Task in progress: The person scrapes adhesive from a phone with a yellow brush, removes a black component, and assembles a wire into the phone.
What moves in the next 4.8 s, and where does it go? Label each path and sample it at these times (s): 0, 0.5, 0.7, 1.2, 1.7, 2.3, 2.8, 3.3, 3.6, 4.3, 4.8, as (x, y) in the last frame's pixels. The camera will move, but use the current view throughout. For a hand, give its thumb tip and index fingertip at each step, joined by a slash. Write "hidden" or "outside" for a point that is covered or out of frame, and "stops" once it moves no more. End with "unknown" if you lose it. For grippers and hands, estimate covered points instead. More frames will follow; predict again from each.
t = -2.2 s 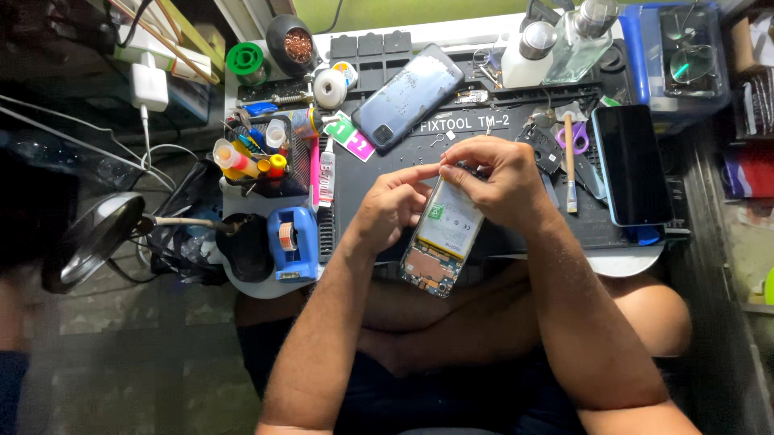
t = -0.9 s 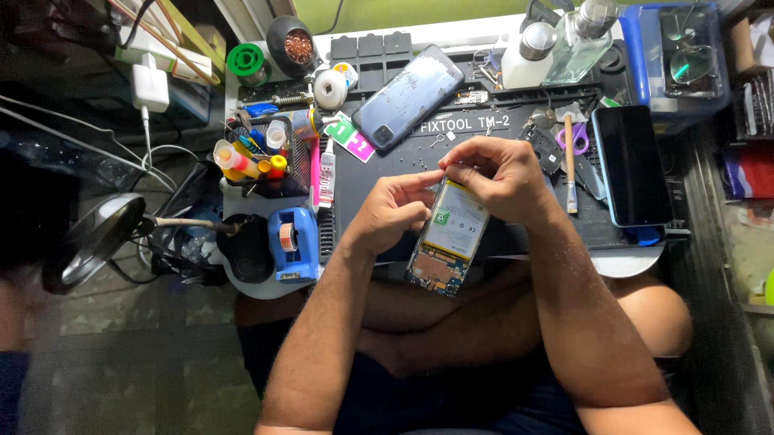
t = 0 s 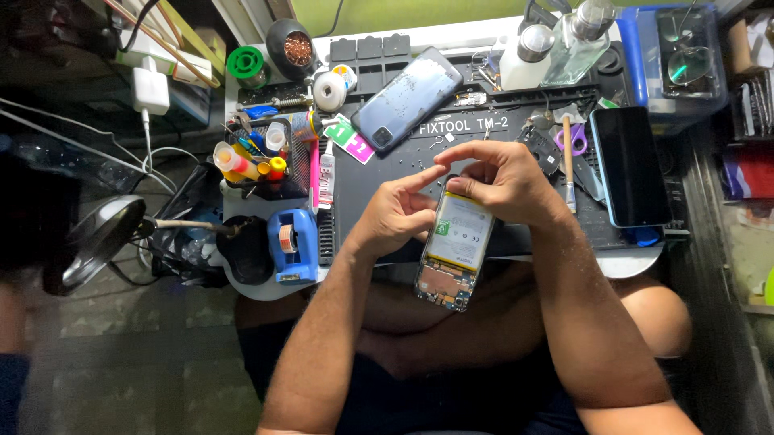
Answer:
opened phone with exposed battery: (457, 245) (458, 251) (458, 245) (464, 252) (452, 257) (450, 260) (450, 260) (450, 260) (449, 258) (444, 258) (442, 261)
left hand: (437, 219)/(448, 169) (437, 214)/(453, 173) (435, 209)/(447, 171) (439, 208)/(452, 181) (435, 208)/(444, 185) (435, 210)/(449, 183) (430, 204)/(448, 183) (442, 203)/(451, 184) (442, 206)/(447, 186) stops
right hand: (451, 185)/(441, 166) (448, 183)/(440, 154) (455, 190)/(444, 167) (454, 201)/(439, 169) (449, 206)/(427, 176) (449, 201)/(445, 196) (454, 203)/(452, 204) (452, 210)/(450, 208) (452, 208)/(448, 209) (451, 206)/(443, 186) (449, 209)/(440, 184)

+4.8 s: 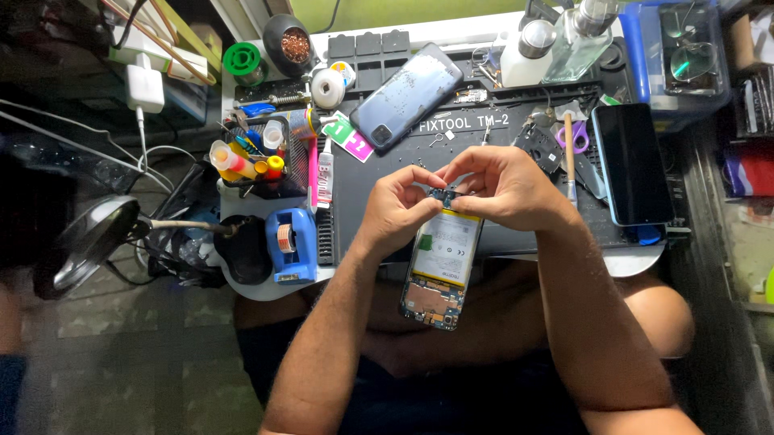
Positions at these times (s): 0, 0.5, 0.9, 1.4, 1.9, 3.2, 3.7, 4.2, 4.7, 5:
right hand: (448, 208)/(440, 182) (443, 207)/(439, 183) (448, 206)/(441, 184) (449, 199)/(443, 183) (455, 202)/(443, 184) (460, 207)/(448, 200) (449, 202)/(447, 194) stops

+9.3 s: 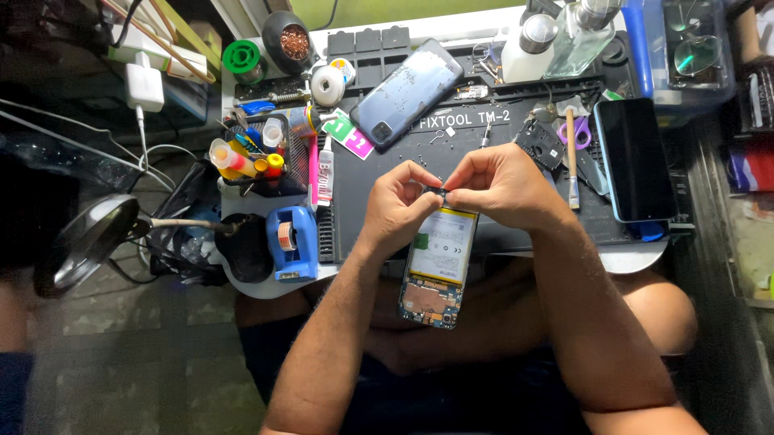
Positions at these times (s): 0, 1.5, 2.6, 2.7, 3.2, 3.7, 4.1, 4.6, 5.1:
right hand: (447, 201)/(442, 189) (449, 198)/(447, 188) (452, 198)/(442, 188) (450, 198)/(442, 188) (450, 197)/(444, 187) (448, 198)/(444, 186) (445, 199)/(443, 188) (445, 200)/(445, 190) (451, 200)/(441, 174)

